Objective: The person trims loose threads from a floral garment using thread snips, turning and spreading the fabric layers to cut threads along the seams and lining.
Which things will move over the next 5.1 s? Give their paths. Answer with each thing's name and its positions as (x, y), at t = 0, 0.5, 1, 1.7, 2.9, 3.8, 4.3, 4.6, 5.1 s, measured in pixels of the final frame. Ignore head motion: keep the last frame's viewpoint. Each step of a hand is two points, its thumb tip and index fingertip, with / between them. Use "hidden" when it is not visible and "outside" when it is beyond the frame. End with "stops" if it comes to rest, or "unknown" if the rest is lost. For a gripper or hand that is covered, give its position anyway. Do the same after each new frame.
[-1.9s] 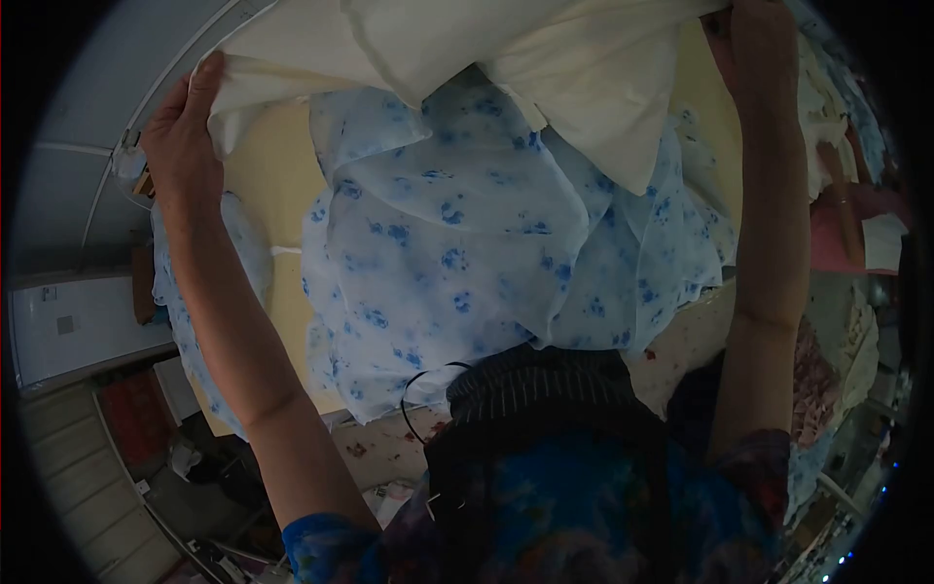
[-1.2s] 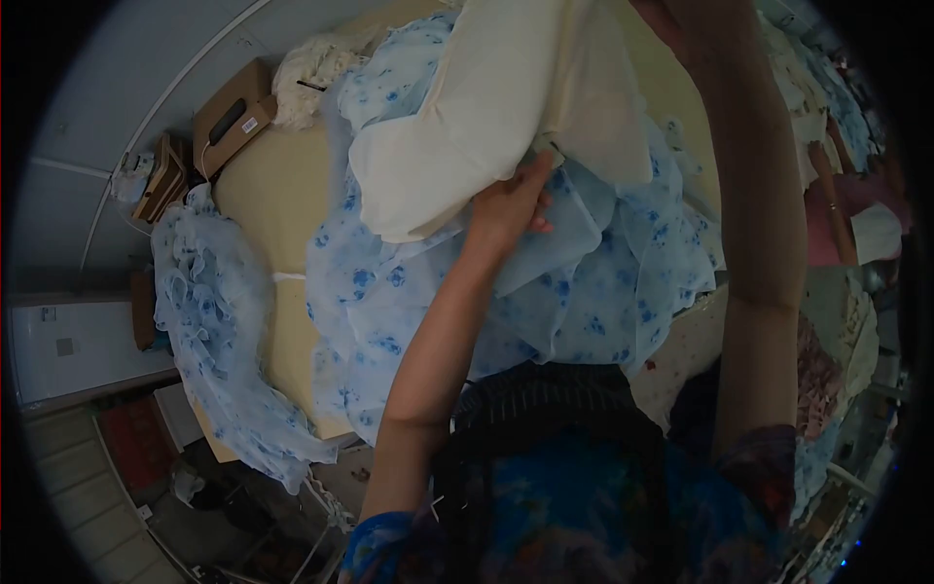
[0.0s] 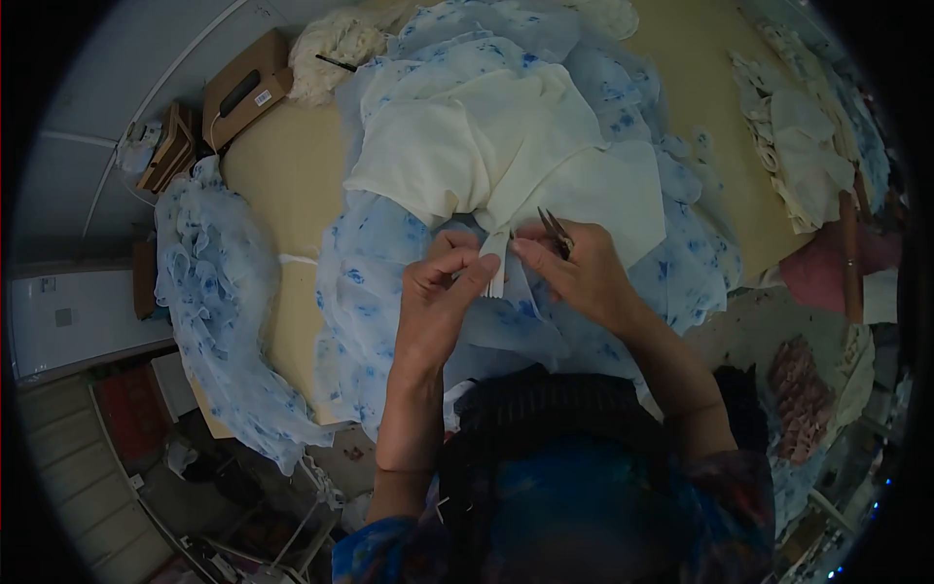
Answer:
blue floral garment with white lining: (499, 212) (499, 229) (499, 227) (496, 224) (494, 226) (499, 220) (504, 255) (501, 231) (475, 275)
thread snips: (556, 232) (611, 252) (540, 273) (569, 249) (583, 243) (636, 183) (687, 200) (583, 107) (611, 149)
left hand: (490, 261)/(495, 275) (505, 271)/(496, 258) (488, 255)/(489, 253) (453, 393)/(459, 382) (483, 251)/(485, 243) (389, 237)/(391, 225) (350, 276)/(331, 246) (457, 277)/(439, 235) (409, 255)/(416, 249)
right hand: (526, 239)/(530, 253) (556, 261)/(555, 262) (532, 305)/(545, 281) (544, 255)/(555, 240) (542, 251)/(542, 256) (603, 200)/(606, 185) (658, 196)/(658, 197) (551, 113)/(558, 112) (480, 244)/(480, 210)

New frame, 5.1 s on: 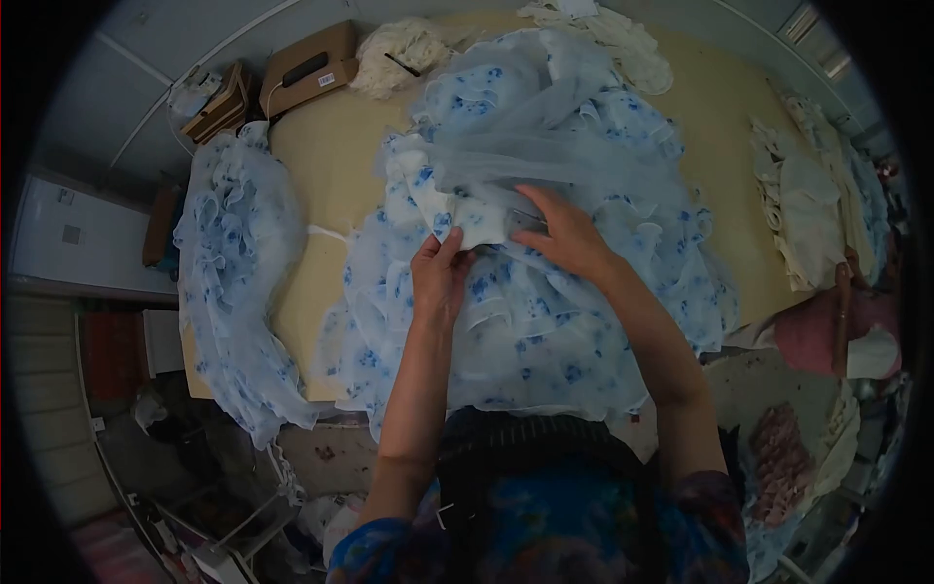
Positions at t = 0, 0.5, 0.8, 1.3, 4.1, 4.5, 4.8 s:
blue floral garment with white lining: (504, 263) (472, 305) (418, 361) (427, 498) hidden (298, 519) (200, 473)
thread snips: (636, 170) (659, 215) (651, 271) (585, 473) hidden (143, 452) hidden
left hand: (454, 227)/(459, 225) (321, 244)/(336, 230) (259, 350)/(269, 309) (247, 501)/(239, 489) unknown
right hand: (518, 227)/(523, 200) (641, 201)/(643, 206) (463, 252)/(463, 219) (539, 494)/(518, 470) unknown

